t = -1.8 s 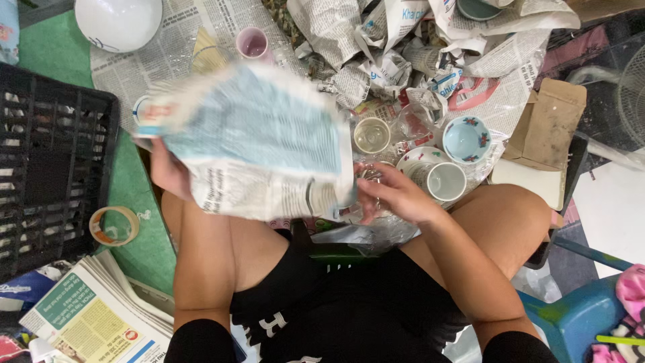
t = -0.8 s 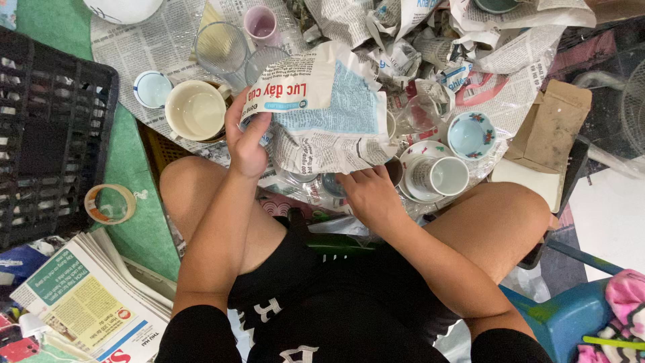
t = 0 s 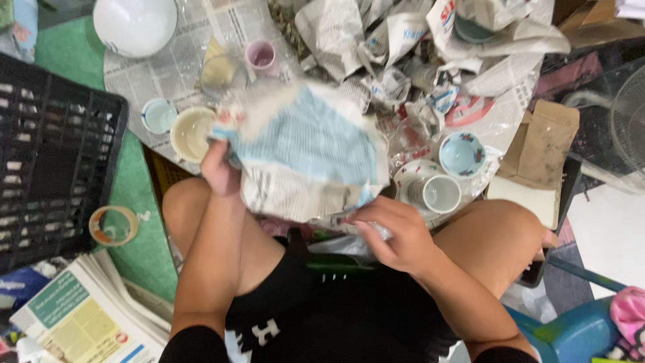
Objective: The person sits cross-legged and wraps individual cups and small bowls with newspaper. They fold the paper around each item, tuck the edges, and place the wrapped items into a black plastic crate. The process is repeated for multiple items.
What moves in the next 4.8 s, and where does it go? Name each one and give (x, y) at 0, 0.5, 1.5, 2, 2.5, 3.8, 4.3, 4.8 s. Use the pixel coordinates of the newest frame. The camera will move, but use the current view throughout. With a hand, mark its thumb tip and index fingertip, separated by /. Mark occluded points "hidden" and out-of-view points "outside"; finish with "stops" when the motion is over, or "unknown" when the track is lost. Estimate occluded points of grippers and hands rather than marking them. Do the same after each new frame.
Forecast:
newspaper sheet with blue panel and red headline: (300, 151) (314, 218) (359, 134) (387, 123) (351, 147) (372, 196) (363, 206) (373, 206)
left hand: (219, 136)/(231, 111) (290, 188)/(296, 171) (320, 151)/(321, 148) (327, 192)/(331, 183) (315, 148)/(319, 140) (362, 199)/(359, 185) (342, 184)/(337, 183) (320, 176)/(311, 170)
right hand: (359, 227)/(356, 221) (359, 195)/(352, 175) (414, 147)/(416, 129) (443, 133)/(448, 127) (415, 146)/(418, 142) (383, 196)/(385, 173) (409, 163)/(403, 157) (422, 156)/(418, 152)

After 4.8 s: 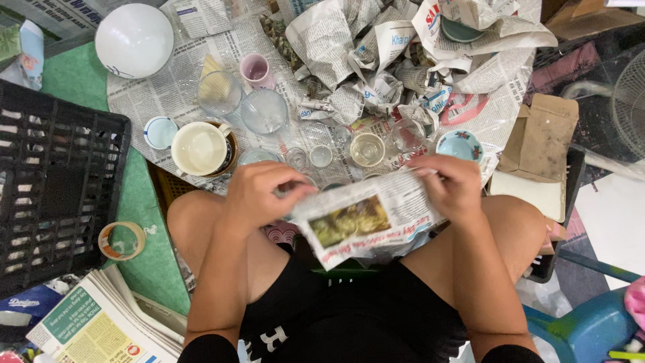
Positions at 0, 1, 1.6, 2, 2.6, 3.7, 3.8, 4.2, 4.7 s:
newspaper sheet with blue panel and red headline: (368, 217) (351, 172) (372, 179) (354, 192) (350, 201) (355, 171) (354, 176) (351, 187) (346, 183)
left hand: (314, 190)/(306, 184) (322, 166)/(309, 174) (317, 180)/(325, 167) (301, 175)/(310, 182) (337, 185)/(336, 174) (332, 177)/(333, 172) (330, 176)/(331, 172) (313, 174)/(328, 176) (328, 172)/(329, 162)
right hand: (416, 165)/(411, 161) (385, 160)/(388, 144) (384, 178)/(384, 163) (407, 174)/(386, 173) (365, 202)/(375, 146) (373, 179)/(372, 166) (375, 179)/(373, 163) (390, 180)/(374, 181) (365, 178)/(366, 152)

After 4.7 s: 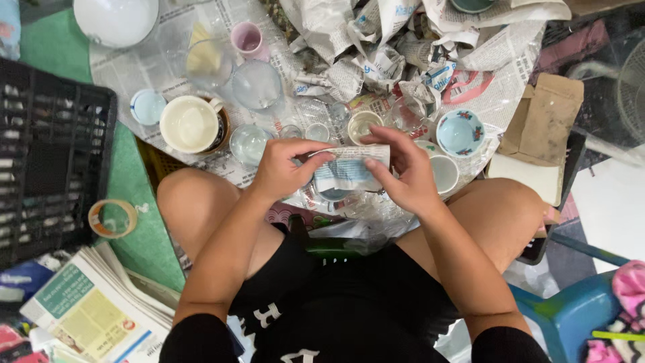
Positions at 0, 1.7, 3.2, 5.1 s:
right hand: (371, 164)/(373, 137) (202, 282)/(167, 261) (254, 221)/(241, 194) (218, 273)/(201, 249)

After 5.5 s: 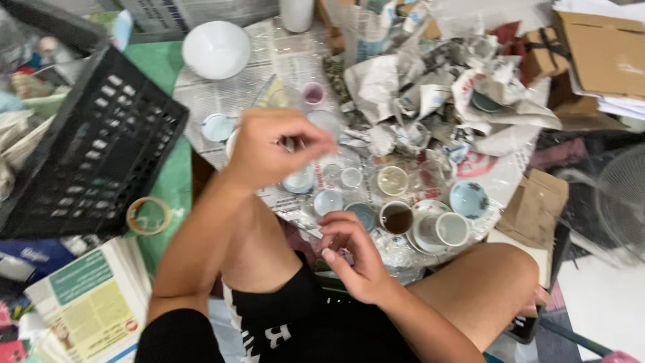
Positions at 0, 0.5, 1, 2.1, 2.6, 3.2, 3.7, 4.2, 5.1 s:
newspaper sheet with blue headline: (431, 98) (431, 98) (431, 98) (431, 98) (414, 109) (412, 113) (417, 137) (373, 192) (400, 207)
left hand: (325, 148)/(321, 142) (303, 143)/(375, 139) (275, 167)/(377, 172) (339, 163)/(362, 173) (290, 150)/(373, 180) (298, 150)/(373, 182) (314, 148)/(367, 170) (343, 164)/(375, 172) (394, 236)/(400, 167)
right hand: (328, 253)/(325, 232) (458, 224)/(411, 189) (474, 232)/(414, 191) (418, 145)/(414, 122) (418, 122)/(409, 97) (416, 113)/(408, 105) (407, 151)/(421, 128) (374, 215)/(378, 195) (411, 230)/(410, 221)

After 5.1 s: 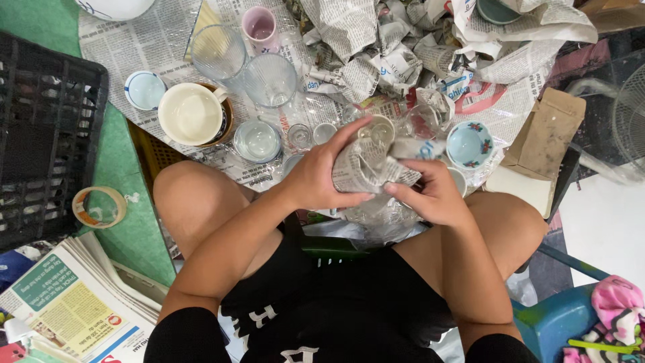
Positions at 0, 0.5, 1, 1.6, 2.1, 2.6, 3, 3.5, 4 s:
newspaper sheet with blue headline: (373, 166) (377, 184) (370, 169) (235, 79) (242, 65) (254, 67) (274, 74) (290, 79) (381, 156)
dark blue cup: hidden hidden (388, 154) (325, 93) (310, 85) (324, 89) (324, 91) (323, 94) (323, 98)
left hand: (367, 202)/(368, 116) (366, 217)/(376, 126) (352, 202)/(358, 119) (208, 86)/(211, 59) (213, 89)/(223, 56) (226, 97)/(237, 61) (247, 107)/(252, 64) (255, 110)/(260, 67) (347, 162)/(335, 96)
right hand: (390, 189)/(389, 176) (403, 194)/(390, 181) (410, 180)/(405, 175) (346, 112)/(347, 104) (317, 107)/(319, 99) (320, 125)/(326, 115) (305, 135)/(297, 100) (332, 127)/(330, 111) (392, 165)/(394, 153)

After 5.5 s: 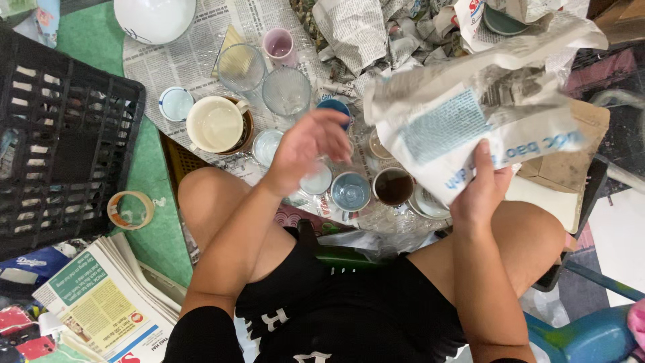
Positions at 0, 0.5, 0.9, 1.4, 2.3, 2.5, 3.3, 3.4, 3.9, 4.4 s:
newspaper sheet with blue headline: (479, 111) (344, 149) (360, 169) (368, 187) (381, 189) (379, 170) (385, 190) (386, 188) (389, 175) (369, 182)
left hand: (317, 165)/(346, 117) (271, 99)/(278, 99) (311, 122)/(316, 130) (306, 117)/(309, 123) (311, 150)/(330, 147) (306, 147)/(330, 148) (368, 182)/(369, 171) (367, 179)/(366, 167) (346, 150)/(340, 136) (352, 165)/(347, 154)
right hand: (483, 146)/(487, 133) (417, 177)/(416, 170) (438, 185)/(474, 113) (417, 168)/(416, 173) (452, 159)/(446, 160) (458, 159)/(446, 155) (405, 184)/(398, 178) (418, 178)/(410, 174) (464, 157)/(452, 150) (402, 186)/(412, 176)

